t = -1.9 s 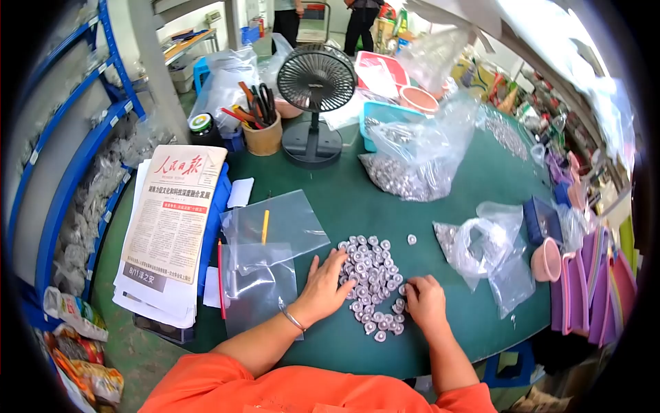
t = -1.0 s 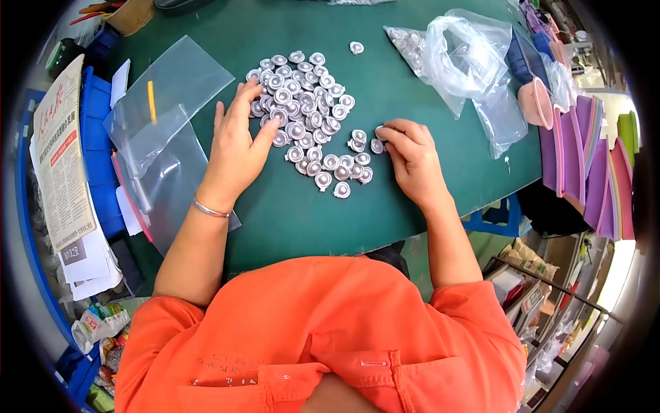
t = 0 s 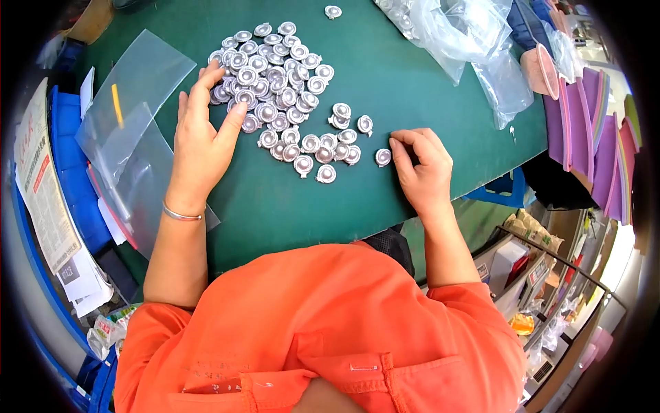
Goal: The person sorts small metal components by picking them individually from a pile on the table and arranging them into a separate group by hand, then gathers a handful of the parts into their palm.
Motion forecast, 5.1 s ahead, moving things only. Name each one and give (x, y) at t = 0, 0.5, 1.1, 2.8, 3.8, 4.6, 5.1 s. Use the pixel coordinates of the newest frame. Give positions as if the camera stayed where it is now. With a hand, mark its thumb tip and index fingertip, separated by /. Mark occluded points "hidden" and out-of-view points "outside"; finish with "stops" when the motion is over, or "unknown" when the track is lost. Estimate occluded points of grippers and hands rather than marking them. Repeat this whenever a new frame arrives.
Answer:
round silver metal part: (352, 154) (352, 154) (356, 153) (365, 197) stops
round silver metal part: (339, 151) (339, 151) (339, 151) (339, 151) (345, 166) (345, 198) (345, 198)
round silver metal part: (348, 136) (348, 136) (348, 136) (348, 136) (348, 136) (348, 139) (355, 183)
right hand: (395, 140)/(397, 136) (384, 167)/(397, 142) (360, 169)/(367, 150) (384, 176)/(380, 167) (350, 171)/(357, 158) (354, 146)/(353, 131) (372, 158)/(361, 154)

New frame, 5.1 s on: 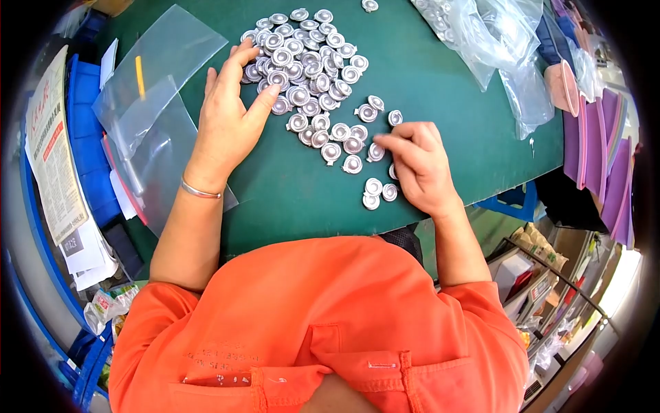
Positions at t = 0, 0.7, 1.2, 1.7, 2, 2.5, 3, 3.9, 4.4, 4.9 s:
round silver metal part: (395, 118) (395, 118) (393, 159) (399, 163) stops
round silver metal part: (376, 102) (376, 102) (376, 102) (376, 98) (385, 162) stops
right hand: (399, 154)/(389, 148) (404, 145)/(406, 140) (394, 160)/(398, 150) (386, 111)/(386, 102) (408, 105)/(403, 96) (421, 99)/(417, 85) (446, 106)/(434, 88) (430, 109)/(426, 104) (405, 133)/(391, 125) (404, 123)/(395, 110)

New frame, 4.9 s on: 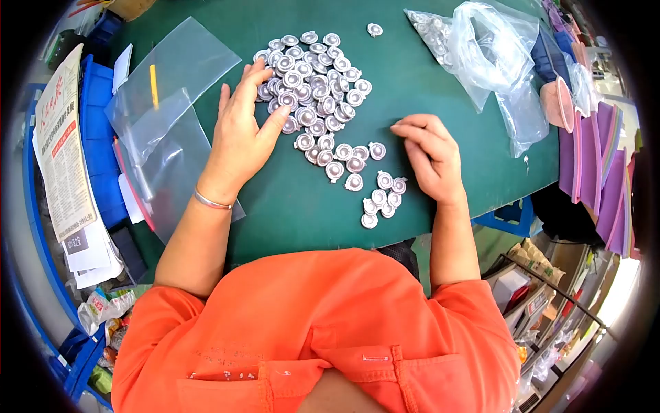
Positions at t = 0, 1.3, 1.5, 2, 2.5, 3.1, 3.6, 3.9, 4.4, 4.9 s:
round silver metal part: (360, 153) (360, 153) (389, 137) hidden hidden hidden hidden hidden hidden hidden
round silver metal part: (355, 163) (355, 163) (355, 163) (370, 147) (377, 144) (379, 150) hidden hidden hidden hidden
right hand: (403, 145)/(395, 132) (408, 126)/(402, 118) (389, 148)/(392, 135) (373, 155)/(374, 146) (376, 157)/(379, 148) (389, 154)/(387, 140) (364, 188)/(361, 175) (372, 193)/(374, 186) (371, 189)/(371, 189) (374, 176)/(372, 164)

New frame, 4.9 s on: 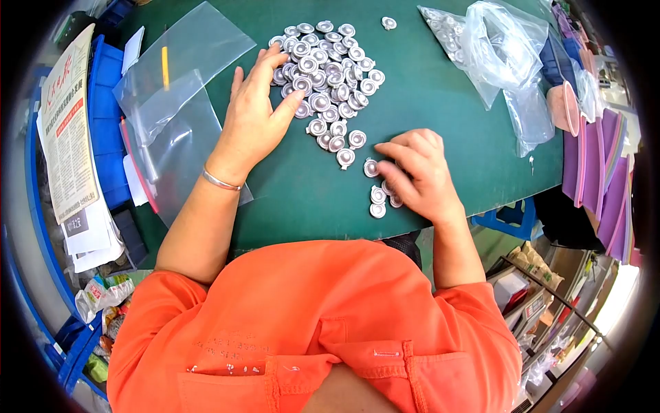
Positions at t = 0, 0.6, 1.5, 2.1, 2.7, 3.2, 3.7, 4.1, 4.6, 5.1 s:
round silver metal part: (357, 138) (360, 141) (367, 157) (392, 177) hidden hidden hidden hidden hidden hidden
round silver metal part: (345, 157) (345, 157) (345, 157) (345, 157) (345, 157) (363, 171) hidden hidden hidden hidden
round silver metal part: (336, 144) (336, 144) (336, 144) (336, 144) (336, 144) (336, 144) (336, 144) (355, 164) (366, 190) (352, 194)
right hand: (384, 164)/(383, 152) (366, 144)/(364, 127) (372, 159)/(364, 149) (387, 172)/(386, 163) (374, 154)/(371, 148) (368, 175)/(363, 166) (364, 130)/(361, 124) (369, 167)/(361, 157) (372, 185)/(364, 177) (372, 139)/(369, 132)

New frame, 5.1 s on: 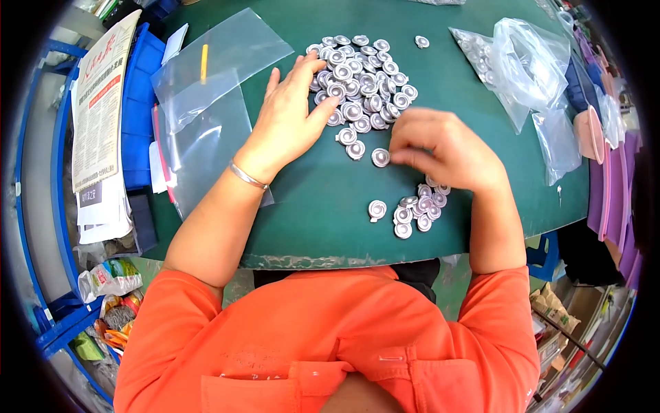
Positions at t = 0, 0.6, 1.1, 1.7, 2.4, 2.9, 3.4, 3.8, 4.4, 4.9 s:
right hand: (402, 150)/(399, 142) (403, 168)/(398, 159) (365, 172)/(360, 157) (354, 149)/(361, 140) (382, 142)/(381, 133) (382, 167)/(378, 153) (378, 160)/(375, 150) stops

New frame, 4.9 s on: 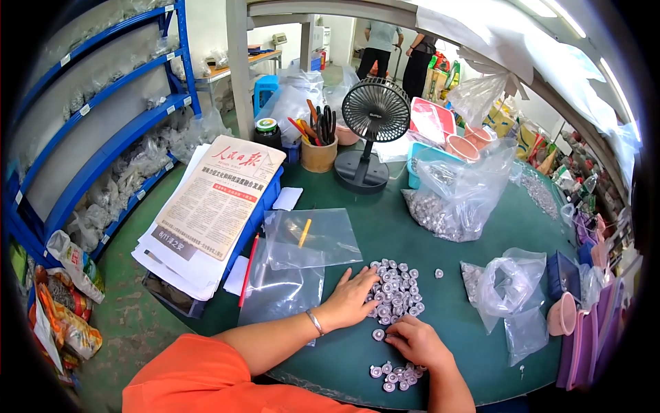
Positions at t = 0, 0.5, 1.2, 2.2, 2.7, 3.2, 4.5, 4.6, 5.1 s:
right hand: (388, 339)/(390, 333) (388, 340)/(390, 333) (389, 339)/(390, 332) (384, 343)/(392, 336) (378, 342)/(388, 335) (381, 342)/(388, 336) (380, 340)/(388, 333) (378, 340)/(389, 333) (426, 327)/(425, 323)

